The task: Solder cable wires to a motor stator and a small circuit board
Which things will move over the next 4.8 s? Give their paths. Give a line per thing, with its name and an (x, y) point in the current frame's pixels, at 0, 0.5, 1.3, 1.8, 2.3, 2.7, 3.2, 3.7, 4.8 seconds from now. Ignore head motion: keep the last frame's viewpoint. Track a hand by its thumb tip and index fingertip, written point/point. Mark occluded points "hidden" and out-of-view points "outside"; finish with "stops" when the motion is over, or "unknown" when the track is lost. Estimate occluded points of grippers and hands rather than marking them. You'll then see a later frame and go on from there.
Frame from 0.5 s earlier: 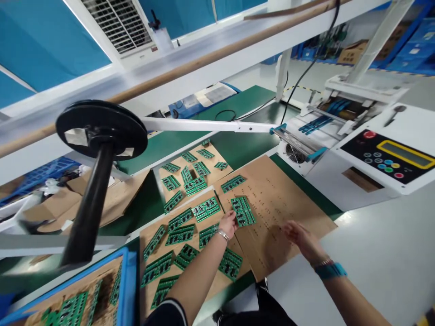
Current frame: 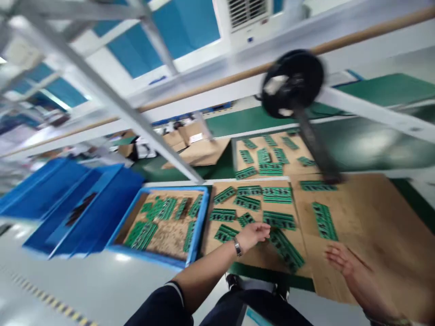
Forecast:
long green circuit board panel: (181, 208) (181, 208) (175, 210) (345, 198) (356, 191) (364, 185) stops
long green circuit board panel: (167, 208) (167, 208) (158, 211) (266, 224) (297, 241) (327, 231) (337, 231) (362, 209) hidden
left hand: (271, 231)/(268, 228) (158, 220)/(159, 221) (153, 215)/(154, 216) (254, 221)/(252, 221) (291, 238)/(283, 237) (316, 231)/(311, 230) (334, 228)/(324, 230) (278, 234)/(278, 235) (139, 239)/(140, 240)
right hand: (334, 250)/(330, 246) (181, 221)/(181, 222) (179, 205)/(179, 207) (357, 201)/(350, 201) unknown

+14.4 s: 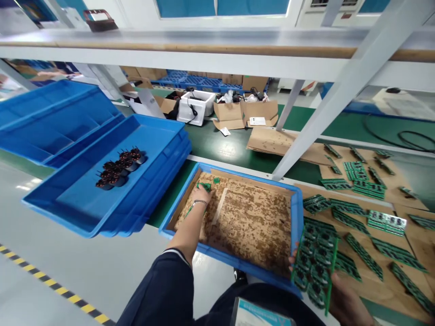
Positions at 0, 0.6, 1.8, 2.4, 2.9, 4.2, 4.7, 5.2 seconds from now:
green panel of round circuit boards: (315, 263) (310, 259) (301, 245) (294, 256) (279, 251) (318, 264) (348, 280) (386, 314)
small green panel of round circuit boards: (204, 187) (222, 197) (294, 246) (288, 252) (275, 250) hidden hidden hidden
green panel of round circuit boards: (192, 216) (192, 216) (193, 219) (196, 211) (263, 247) (304, 259) (333, 274) (362, 299)
tiny green circuit board: (217, 180) (217, 180) (217, 180) (217, 180) (217, 180) (220, 182) (217, 176) (266, 226)
left hand: (213, 188)/(205, 184) (210, 192)/(229, 194) (217, 222)/(205, 205) (199, 208)/(197, 206) (268, 248)/(265, 229) (226, 184)/(224, 181) (222, 179)/(219, 177) (268, 222)/(266, 216)
right hand: (333, 268)/(309, 251) (325, 262)/(300, 245) (301, 245)/(289, 235) (298, 251)/(283, 245) (274, 250)/(269, 231) (311, 265)/(300, 243) (344, 282)/(329, 267) (378, 309)/(362, 295)

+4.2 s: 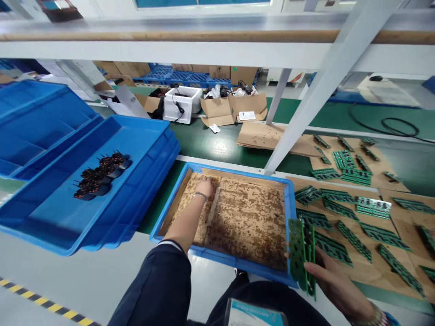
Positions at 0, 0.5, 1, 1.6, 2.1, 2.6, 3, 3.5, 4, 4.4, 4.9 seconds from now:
green panel of round circuit boards: (311, 258) (339, 272) (370, 297) outside outside outside outside outside outside outside outside
green panel of round circuit boards: (297, 254) (325, 265) (356, 287) outside outside outside outside outside outside outside outside
tiny green circuit board: (211, 182) (208, 176) (258, 223) hidden hidden hidden hidden (396, 220) (401, 222) stops
left hand: (217, 184)/(215, 180) (213, 178)/(211, 176) (261, 219)/(259, 213) (311, 246)/(306, 238) (299, 242)/(303, 228) (312, 246)/(311, 231) (410, 241)/(409, 227) (406, 226)/(401, 219) outside outside outside
right hand: (303, 261)/(293, 238) (335, 273)/(321, 258) (368, 295)/(353, 282) outside outside outside outside outside outside outside outside

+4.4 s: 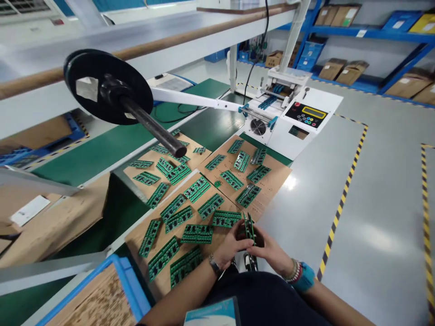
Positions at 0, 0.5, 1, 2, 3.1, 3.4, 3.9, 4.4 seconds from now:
green panel of round circuit boards: (252, 241) (260, 229) (287, 220) (273, 191) (277, 171) (277, 171) (277, 171) hidden
small green panel of round circuit boards: hidden (255, 228) (284, 215) (269, 187) (220, 145) (223, 147) stops
green panel of round circuit boards: (247, 237) (210, 196) (200, 160) (198, 166) stops
left hand: (254, 243)/(249, 221) (217, 197)/(213, 188) (201, 163)/(197, 160) (278, 200)/(264, 183) (225, 148)/(214, 141) (225, 148)/(219, 144) (244, 169)/(249, 163) (217, 250)/(211, 252)
right hand: (248, 249)/(244, 225) (258, 227)/(252, 223) (288, 212)/(279, 212) (275, 190)/(266, 182) (287, 179)/(293, 175) (302, 201)/(307, 199) (277, 182)/(273, 182) (204, 305)/(183, 309)

